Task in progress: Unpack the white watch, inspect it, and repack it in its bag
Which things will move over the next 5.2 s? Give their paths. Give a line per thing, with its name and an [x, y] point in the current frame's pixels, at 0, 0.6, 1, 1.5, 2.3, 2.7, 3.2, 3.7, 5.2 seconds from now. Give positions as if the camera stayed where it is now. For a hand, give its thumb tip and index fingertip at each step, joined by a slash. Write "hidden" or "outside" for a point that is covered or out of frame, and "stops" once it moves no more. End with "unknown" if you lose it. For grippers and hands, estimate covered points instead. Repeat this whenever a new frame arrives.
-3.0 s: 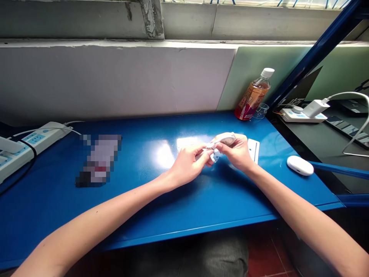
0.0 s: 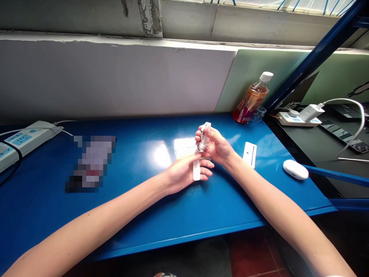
white wristwatch: [203, 141] [202, 142] [202, 141] [203, 141] [207, 138] [205, 136] [206, 135] [206, 135] [212, 142]
left hand: [206, 153]/[212, 157] [210, 162]/[218, 165] [211, 165]/[218, 164] [212, 166]/[220, 166] [212, 164]/[221, 164] [209, 160]/[219, 160] [210, 156]/[221, 159] [208, 156]/[218, 159] [207, 150]/[212, 145]
right hand: [203, 126]/[200, 128] [196, 136]/[185, 133] [197, 130]/[184, 133] [196, 132]/[184, 131] [202, 127]/[188, 129] [210, 117]/[189, 129] [205, 125]/[190, 124] [211, 117]/[190, 124] [213, 121]/[201, 127]

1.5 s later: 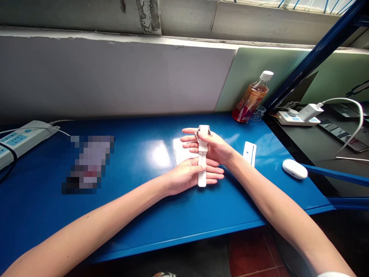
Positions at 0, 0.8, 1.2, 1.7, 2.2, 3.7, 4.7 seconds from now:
white wristwatch: [203, 141] [207, 137] [205, 136] [206, 135] [206, 135] [212, 142] [206, 148]
left hand: [212, 166]/[220, 166] [212, 164]/[221, 164] [209, 160]/[219, 160] [210, 156]/[221, 159] [208, 156]/[218, 159] [207, 150]/[212, 145] [218, 160]/[221, 163]
right hand: [196, 131]/[184, 131] [202, 126]/[188, 128] [210, 117]/[189, 129] [205, 125]/[190, 123] [211, 116]/[190, 123] [214, 121]/[201, 127] [204, 125]/[187, 134]

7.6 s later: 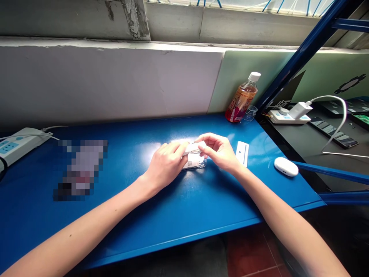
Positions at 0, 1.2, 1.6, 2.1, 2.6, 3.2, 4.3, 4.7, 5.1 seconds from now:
white wristwatch: [193, 148] [201, 147] [202, 150] [195, 153] [193, 154] [191, 154] [190, 156] hidden hidden
left hand: [183, 153]/[187, 148] [182, 165]/[184, 147] stops
right hand: [197, 145]/[196, 144] [214, 140]/[211, 140] [214, 142]/[212, 142] [203, 151]/[204, 149] [200, 158]/[196, 155] [198, 158]/[195, 155] [205, 154]/[197, 151] [205, 157]/[193, 142] [202, 162]/[190, 137]

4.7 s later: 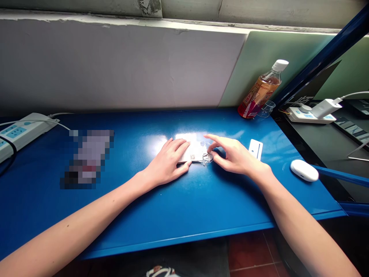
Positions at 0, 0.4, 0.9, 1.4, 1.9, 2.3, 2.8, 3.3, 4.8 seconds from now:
right hand: [215, 154]/[203, 137] [212, 159]/[200, 132] [215, 144]/[208, 137] [208, 150]/[202, 145] [205, 158]/[198, 152] [204, 172]/[197, 153] [203, 180]/[197, 152] [199, 178]/[198, 159] [206, 165]/[202, 142]

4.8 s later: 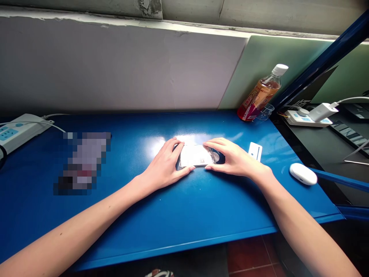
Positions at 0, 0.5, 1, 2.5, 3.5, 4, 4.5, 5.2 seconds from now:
white wristwatch: [197, 154] [196, 156] [196, 156] [196, 155] [204, 155] [200, 160] stops
small clear plastic bag: [197, 155] [196, 157] [196, 157] [196, 156] [203, 158] [201, 164] [199, 162] [200, 162]
left hand: [193, 168]/[187, 145] [193, 172]/[186, 148] [193, 171]/[186, 146] [190, 167]/[197, 150] [188, 164]/[189, 136] [196, 185]/[196, 149] [195, 181]/[191, 144] [196, 185]/[193, 144]
right hand: [206, 168]/[203, 146] [207, 171]/[202, 148] [207, 171]/[203, 148] [214, 152]/[202, 146] [212, 142]/[209, 147] [208, 148]/[204, 145] [206, 179]/[201, 143] [210, 182]/[203, 142]

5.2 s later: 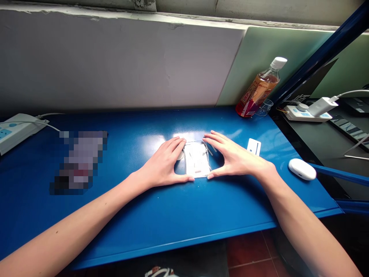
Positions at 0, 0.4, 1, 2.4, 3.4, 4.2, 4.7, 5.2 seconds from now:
left hand: [194, 183]/[190, 141] [194, 184]/[191, 141] [193, 181]/[189, 137] [186, 167]/[191, 145] [188, 171]/[184, 144] [188, 171]/[185, 145] [187, 169]/[187, 147] [187, 169]/[187, 148]
right hand: [208, 179]/[201, 139] [208, 178]/[201, 140] [209, 175]/[202, 139] [210, 167]/[205, 141] [213, 168]/[207, 140] stops

